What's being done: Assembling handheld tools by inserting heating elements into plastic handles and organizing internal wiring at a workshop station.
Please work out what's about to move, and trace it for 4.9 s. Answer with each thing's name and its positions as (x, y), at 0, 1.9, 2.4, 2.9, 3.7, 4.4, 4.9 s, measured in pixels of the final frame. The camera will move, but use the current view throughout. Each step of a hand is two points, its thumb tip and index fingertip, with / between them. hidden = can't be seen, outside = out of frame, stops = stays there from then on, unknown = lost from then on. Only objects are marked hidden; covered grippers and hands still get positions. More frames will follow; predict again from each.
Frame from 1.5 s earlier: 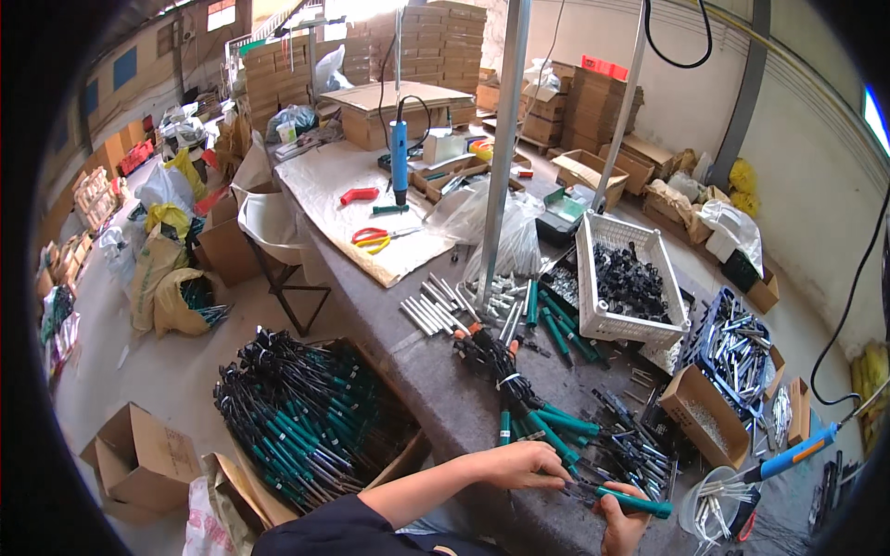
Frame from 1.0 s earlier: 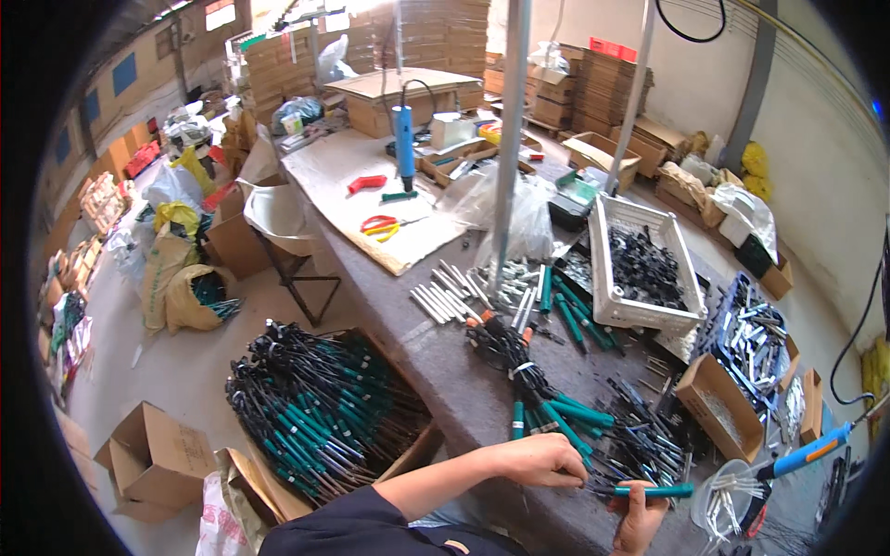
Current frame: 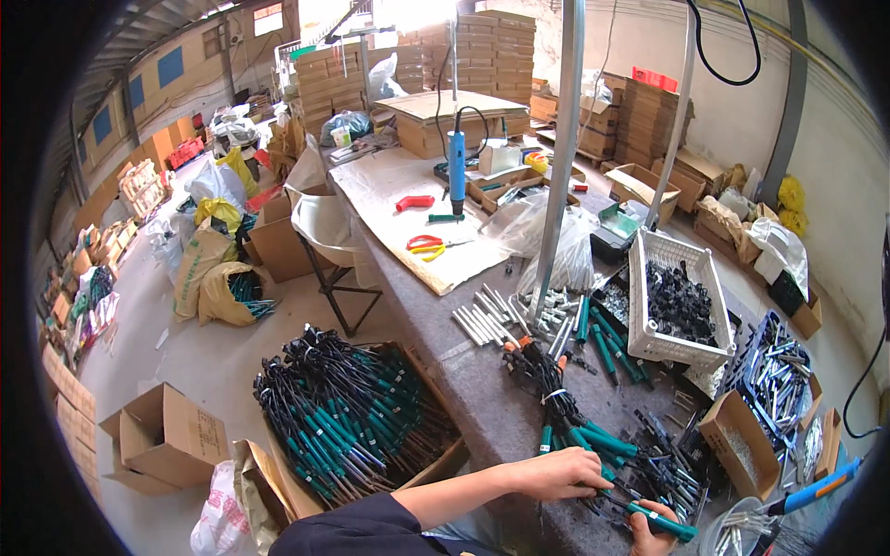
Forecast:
teal plastic tool handle: (659, 521) (637, 486) (643, 488) (644, 487) (647, 522) (609, 507) (633, 506)
blue electric screwdriver with orange trigger: (815, 489) (817, 485) (795, 529) (799, 509) (820, 482) stops
left hand: (594, 497)/(612, 489) (592, 483)/(598, 474) (596, 485)/(601, 475) (598, 484)/(602, 474) (602, 496)/(616, 487) stops
right hand: (635, 514)/(643, 502) (823, 483)/(839, 459) unknown

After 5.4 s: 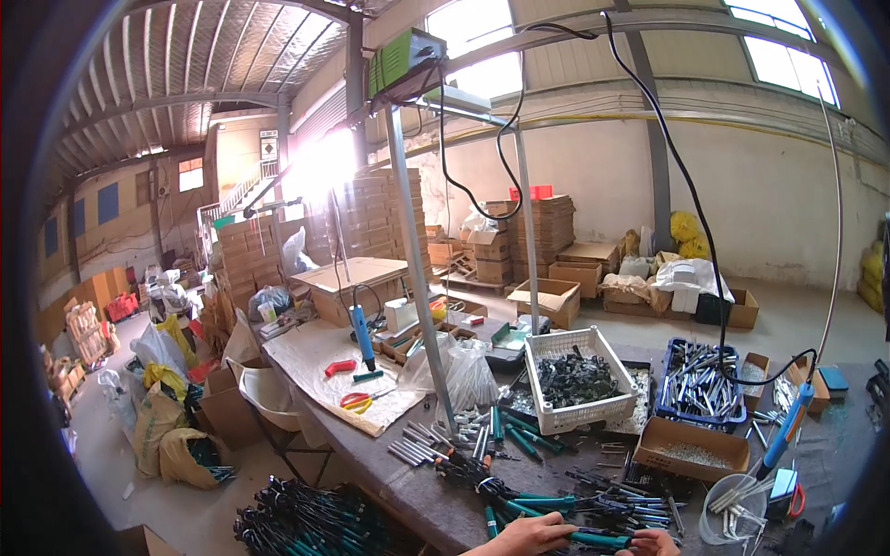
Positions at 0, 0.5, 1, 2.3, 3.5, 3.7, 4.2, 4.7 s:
teal plastic tool handle: (598, 539) (591, 542) (570, 536) (558, 526) (549, 503) (549, 510) (549, 510) hidden
left hand: (566, 544)/(574, 532) (556, 537)/(560, 531) (547, 535)/(558, 521) (530, 530)/(536, 516) (524, 511)/(532, 494) (505, 523)/(510, 492) (529, 520)/(525, 483) (534, 521)/(530, 488)
right hand: (625, 550)/(635, 538) (613, 555)/(626, 543) (591, 554)/(600, 540) (570, 549)/(584, 530) (617, 518)/(616, 521) (619, 533)/(630, 523) outside (679, 419)/(694, 424)

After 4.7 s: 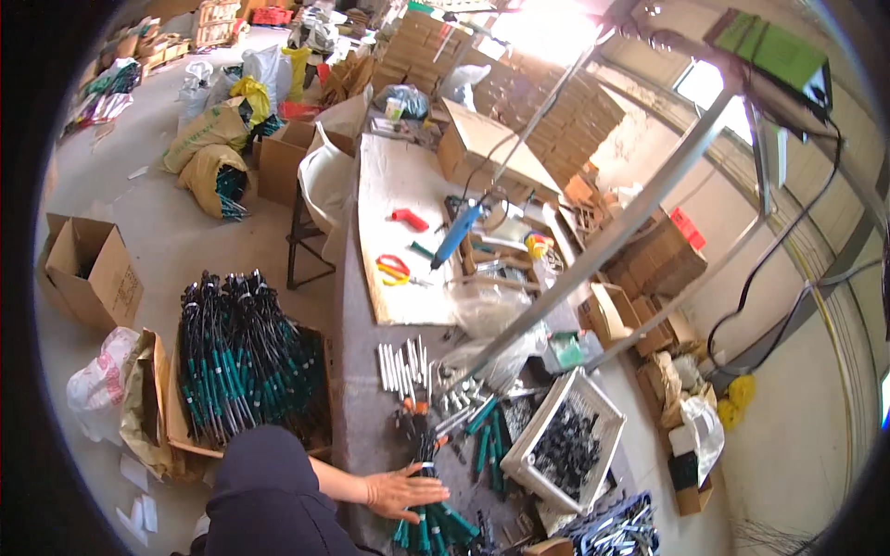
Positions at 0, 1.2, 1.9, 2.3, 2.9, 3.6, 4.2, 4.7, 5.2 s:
left hand: (420, 520)/(447, 495) (258, 424)/(253, 405) (814, 111)/(811, 82) (793, 94)/(790, 86) unknown

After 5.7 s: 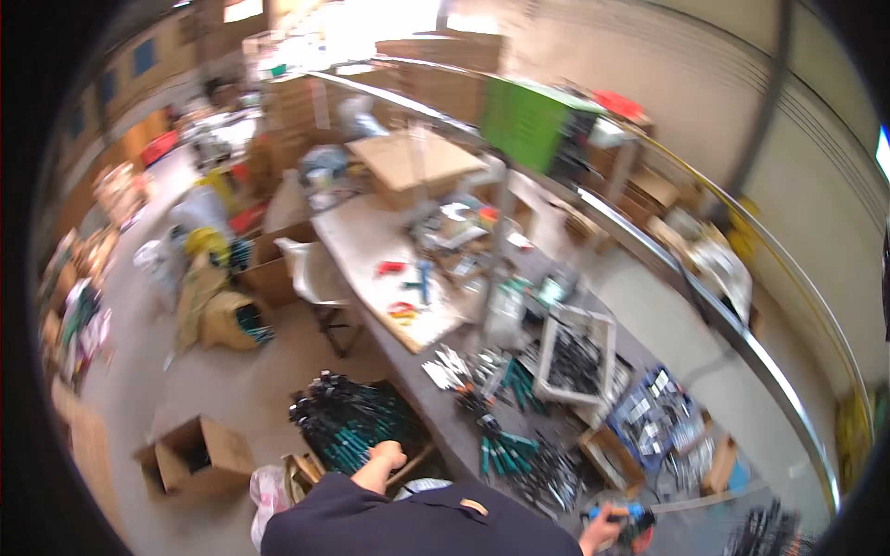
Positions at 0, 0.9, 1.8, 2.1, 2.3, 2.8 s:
blue electric screwdriver with orange trigger: (616, 514) (607, 502) (611, 502) (630, 506) (642, 514) (673, 508)
left hand: (400, 457)/(397, 454) (410, 469)/(400, 467) (408, 471)/(400, 471) (407, 475)/(399, 475) (406, 471)/(401, 471) (412, 437)/(402, 437)

